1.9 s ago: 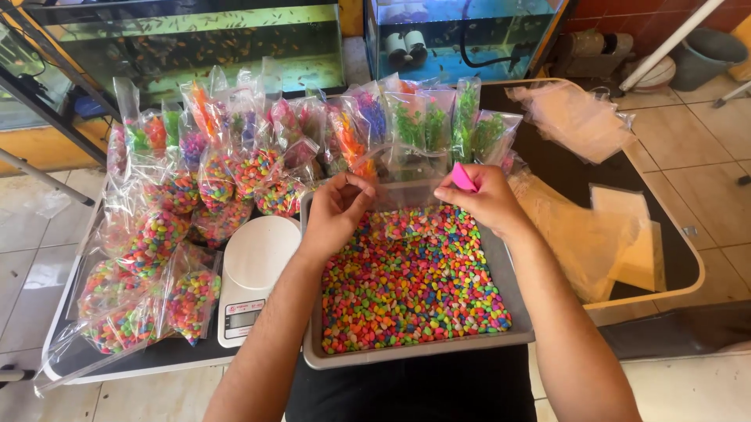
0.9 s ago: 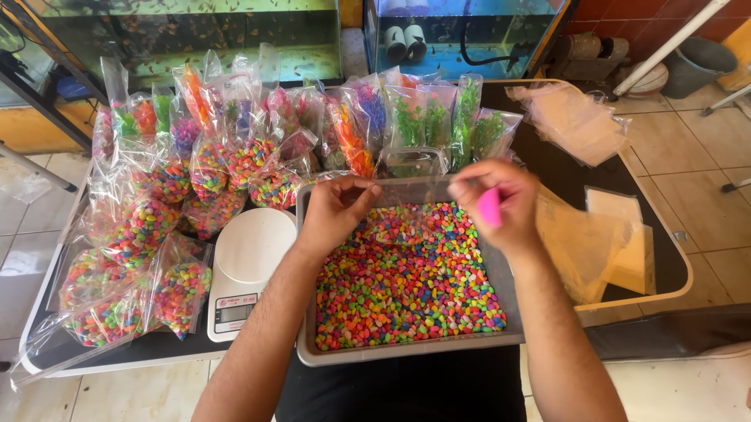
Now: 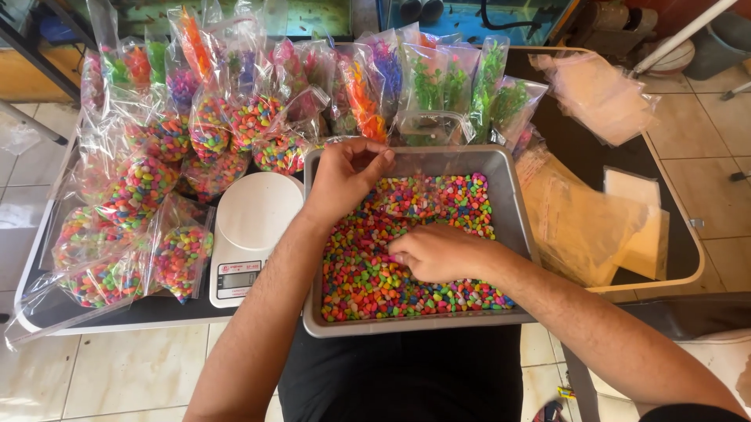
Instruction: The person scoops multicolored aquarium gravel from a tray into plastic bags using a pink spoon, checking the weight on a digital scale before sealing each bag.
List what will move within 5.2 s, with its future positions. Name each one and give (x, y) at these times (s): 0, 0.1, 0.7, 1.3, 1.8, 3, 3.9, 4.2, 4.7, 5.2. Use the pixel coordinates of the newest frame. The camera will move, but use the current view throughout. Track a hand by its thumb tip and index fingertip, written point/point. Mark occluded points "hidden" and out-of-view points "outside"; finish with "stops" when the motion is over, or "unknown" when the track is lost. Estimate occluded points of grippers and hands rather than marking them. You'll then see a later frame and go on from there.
pink plastic spoon: (397, 257) (394, 261) (409, 249) (435, 123) (486, 193) (416, 262) (435, 127) (483, 182) (416, 248) (408, 259)
right hand: (402, 254)/(394, 263) (395, 257)/(389, 268) (430, 230)/(422, 253) (468, 139)/(461, 153) (523, 194)/(522, 229) (436, 248)/(434, 271) (463, 135)/(458, 141) (513, 187)/(498, 210) (422, 244)/(412, 250) (420, 244)/(425, 264)

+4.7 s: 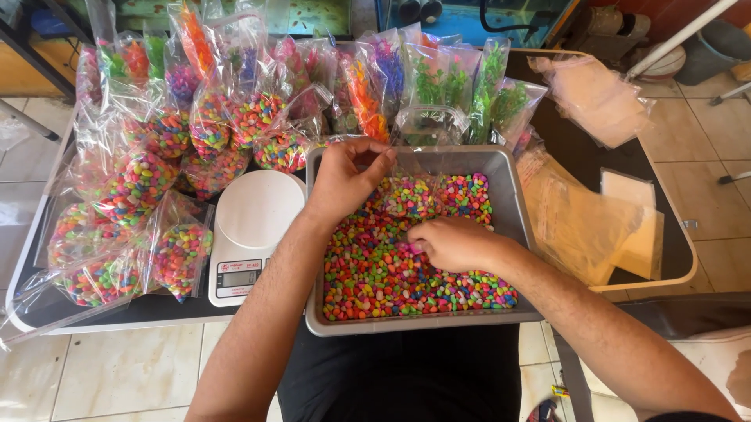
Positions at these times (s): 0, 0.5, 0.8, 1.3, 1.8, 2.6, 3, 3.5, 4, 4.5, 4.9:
pink plastic spoon: (417, 247) (408, 258) (431, 210) (448, 113) (470, 230) (454, 259) stops
clear plastic bag: (415, 186) (414, 185) (415, 181) (417, 187) (419, 185) (448, 160) (406, 153) (421, 160) (420, 184) (422, 189) (433, 184)
left hand: (391, 155)/(396, 154) (393, 156)/(397, 155) (392, 157)/(395, 155) (392, 156)/(396, 155) (395, 158)/(396, 155) (385, 153)/(375, 104) (418, 194)/(417, 157) (427, 197)/(427, 161) (406, 222)/(411, 195) (404, 167)/(405, 161) (402, 175)/(402, 168)
right hand: (424, 243)/(413, 250) (421, 244)/(426, 263) (451, 190)/(448, 219) (468, 112)/(478, 129) (494, 216)/(481, 230) (476, 122)/(460, 141) (459, 134)/(444, 118) (470, 122)/(461, 120) (453, 165)/(448, 163) (471, 152)/(468, 149) (493, 158)/(489, 152)

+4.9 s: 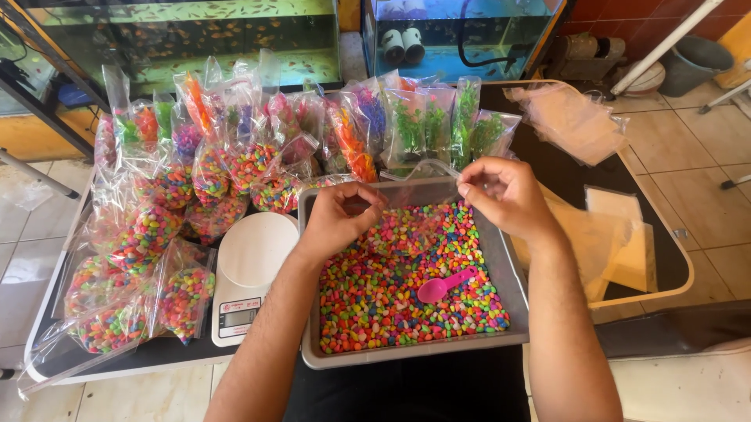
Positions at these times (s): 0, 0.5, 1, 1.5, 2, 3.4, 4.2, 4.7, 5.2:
pink plastic spoon: (444, 285) (440, 287) (459, 231) (422, 285) (418, 284) (421, 169) (465, 293) (422, 303) (428, 270)
clear plastic bag: (412, 216) (403, 222) (400, 224) (397, 223) stops
right hand: (463, 189)/(459, 183) (456, 286)/(455, 280) (480, 233)/(476, 239) (420, 284)/(421, 293) (433, 266)/(435, 285) (446, 168)/(440, 173) (484, 292)/(487, 294) (423, 296)/(431, 311) (446, 257)/(444, 278)

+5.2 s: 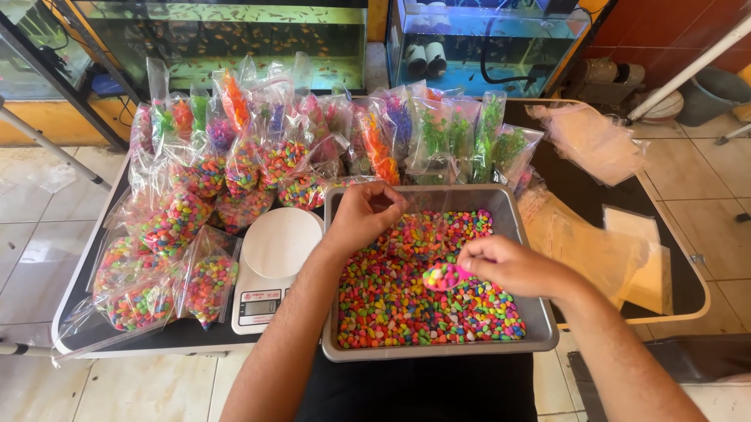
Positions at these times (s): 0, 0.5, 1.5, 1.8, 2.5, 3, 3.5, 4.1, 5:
pink plastic spoon: (451, 274) (473, 182) (483, 181) (472, 267) (426, 281) (411, 304) (455, 179) (465, 208) (408, 303)
right hand: (470, 262)/(466, 283) (491, 181)/(485, 193) (493, 192)/(490, 186) (493, 265)/(480, 265) (444, 288)/(435, 291) (425, 293)/(425, 307) (479, 177)/(470, 195) (485, 214)/(483, 224) (425, 289)/(426, 306)

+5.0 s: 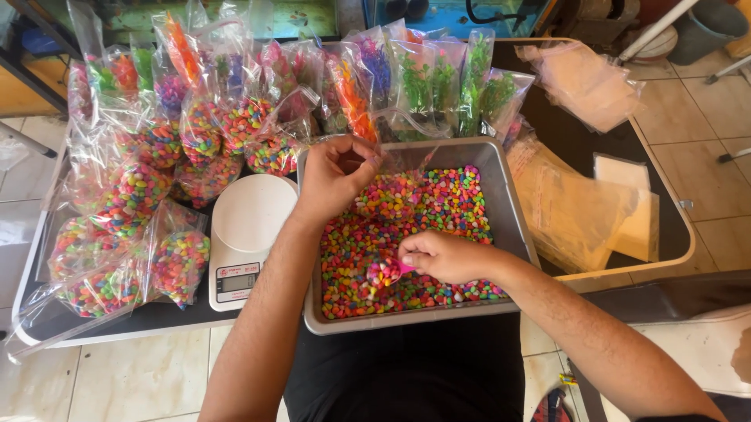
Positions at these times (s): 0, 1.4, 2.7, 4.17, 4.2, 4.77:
pink plastic spoon: (392, 270) (444, 230) (431, 232) stops
clear plastic bag: (392, 186) (391, 185) (398, 150) (409, 159) (410, 158) (403, 166)
left hand: (380, 159)/(378, 160) (377, 154)/(380, 156) (407, 187)/(395, 148) (373, 136)/(395, 138) (370, 135)/(391, 136) (359, 132)/(382, 136)
right hand: (409, 254)/(410, 272) (468, 217)/(456, 223) (447, 151)/(422, 94) (449, 128)/(444, 126) (448, 129)/(443, 128) (444, 131)/(437, 133)

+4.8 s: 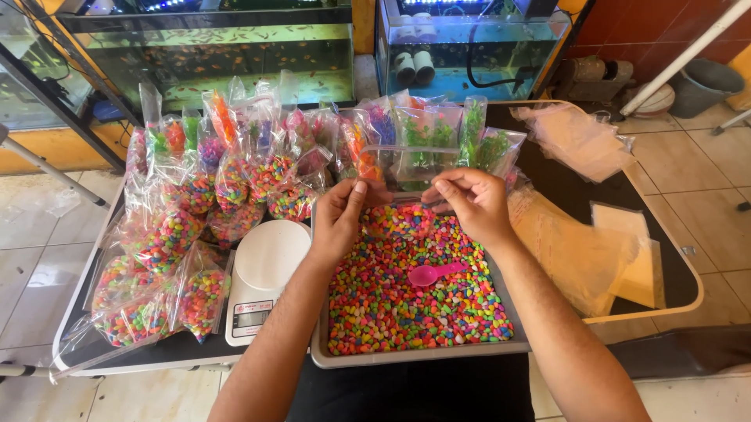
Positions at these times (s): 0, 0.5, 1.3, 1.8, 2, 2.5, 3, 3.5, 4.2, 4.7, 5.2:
pink plastic spoon: (433, 273) (433, 273) (433, 273) (433, 273) (433, 273) (433, 273) (428, 271) (424, 271) (427, 253) (392, 279) (382, 298)
clear plastic bag: (404, 210) (283, 195) (263, 230) (261, 235) (259, 236) (259, 236) (259, 232) (261, 206) (383, 230) stops
left hand: (363, 181)/(383, 185) (218, 161)/(247, 155) (212, 226)/(233, 216) (230, 224)/(214, 199) (221, 218)/(176, 194) (206, 222)/(156, 203) (226, 208)/(220, 209) (240, 180)/(233, 189) (369, 200)/(366, 203) (367, 198)/(370, 198) (359, 194)/(362, 198)
right hand: (436, 180)/(431, 181) (423, 195)/(420, 197) (417, 223)/(413, 229) (417, 227)/(414, 231) (417, 227)/(414, 232) (417, 227)/(414, 231) (447, 285)/(445, 272) (438, 280)/(439, 269) (440, 253)/(441, 254) (387, 286)/(385, 284) (387, 280)/(396, 295)

